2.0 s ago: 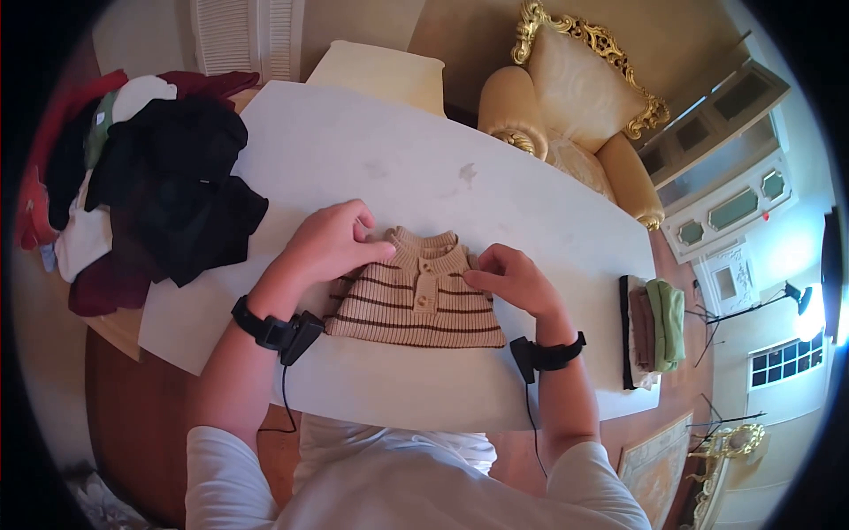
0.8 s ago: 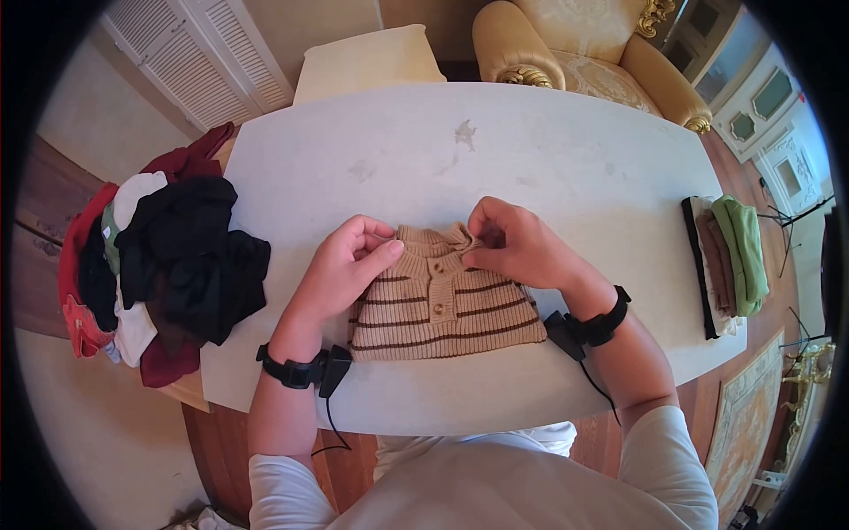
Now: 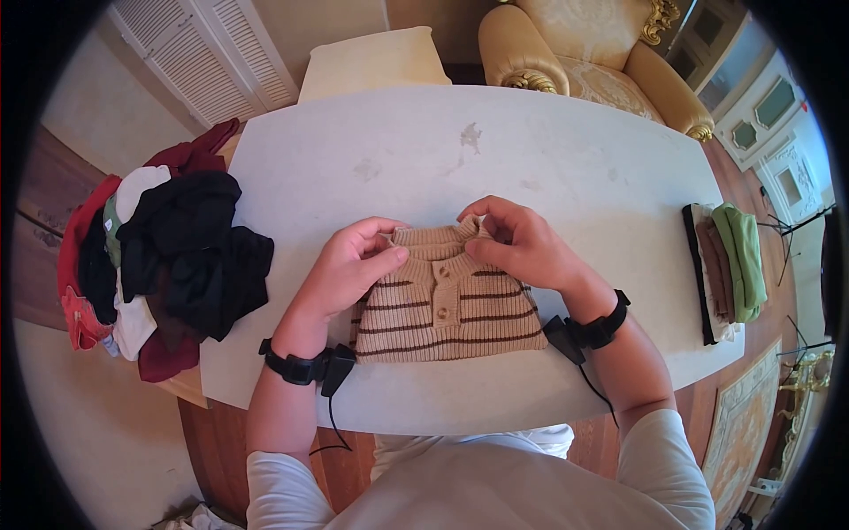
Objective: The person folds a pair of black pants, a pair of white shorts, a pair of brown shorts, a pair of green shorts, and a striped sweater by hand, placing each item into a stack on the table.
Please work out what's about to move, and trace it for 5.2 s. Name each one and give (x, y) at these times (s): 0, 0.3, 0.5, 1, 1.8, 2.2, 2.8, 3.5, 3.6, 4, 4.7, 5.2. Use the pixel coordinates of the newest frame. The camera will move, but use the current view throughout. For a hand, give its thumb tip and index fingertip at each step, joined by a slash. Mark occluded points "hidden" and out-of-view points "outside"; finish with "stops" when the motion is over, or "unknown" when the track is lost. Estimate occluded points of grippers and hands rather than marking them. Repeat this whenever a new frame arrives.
left hand: (405, 250)/(409, 237) (404, 254)/(412, 235) (403, 253)/(410, 239) (398, 240)/(400, 236) (399, 242)/(401, 234) (383, 222)/(400, 227) (397, 232)/(399, 233) (395, 231)/(395, 235) (393, 231)/(393, 236) (388, 227)/(391, 234) (394, 229)/(395, 232) (392, 230)/(397, 231)
right hand: (472, 250)/(474, 238) (472, 252)/(470, 240) (477, 244)/(479, 239) (474, 218)/(477, 229) (467, 243)/(491, 239) (473, 236)/(485, 238) (476, 216)/(478, 235) (477, 224)/(474, 230) (479, 223)/(476, 230) (479, 222)/(477, 228) (485, 196)/(474, 226) (475, 221)/(477, 225)

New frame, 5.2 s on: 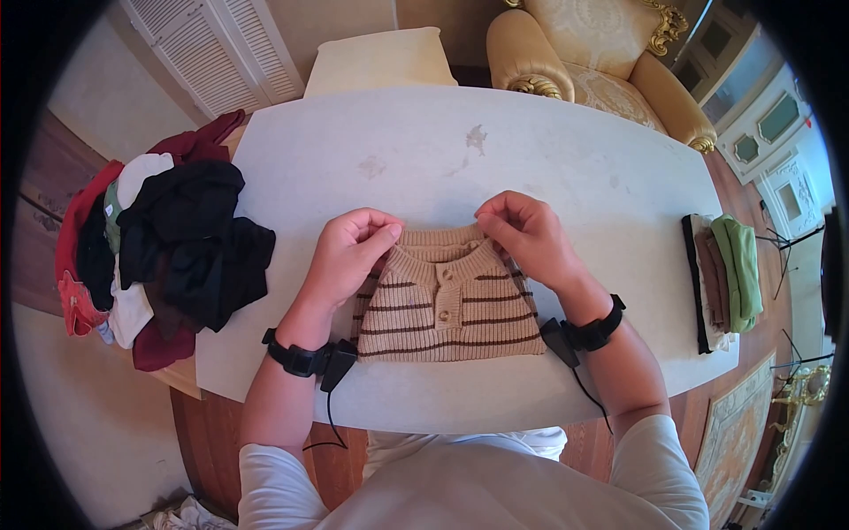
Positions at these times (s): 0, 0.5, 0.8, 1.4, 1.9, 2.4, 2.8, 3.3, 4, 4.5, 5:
beige striped knit sweater: (447, 299) (446, 301) (447, 305) (449, 303) (451, 303) (451, 303) (451, 303) (451, 303) (454, 315) (456, 350) (590, 322)
left hand: (396, 227)/(401, 228) (402, 238)/(398, 229) (407, 283)/(402, 243) (396, 336)/(385, 318) (445, 340)/(436, 268) (426, 335)/(399, 262) (353, 246)/(345, 221) (360, 192)/(373, 202) (361, 194)/(373, 197) stops
right hand: (479, 221)/(481, 225) (473, 239)/(483, 224) (478, 253)/(485, 219) (495, 338)/(503, 318) (455, 359)/(458, 268) (478, 358)/(487, 272) (513, 301)/(524, 225) (487, 258)/(489, 226) (452, 301)/(462, 256) (459, 338)/(458, 301) (619, 309)/(618, 273)

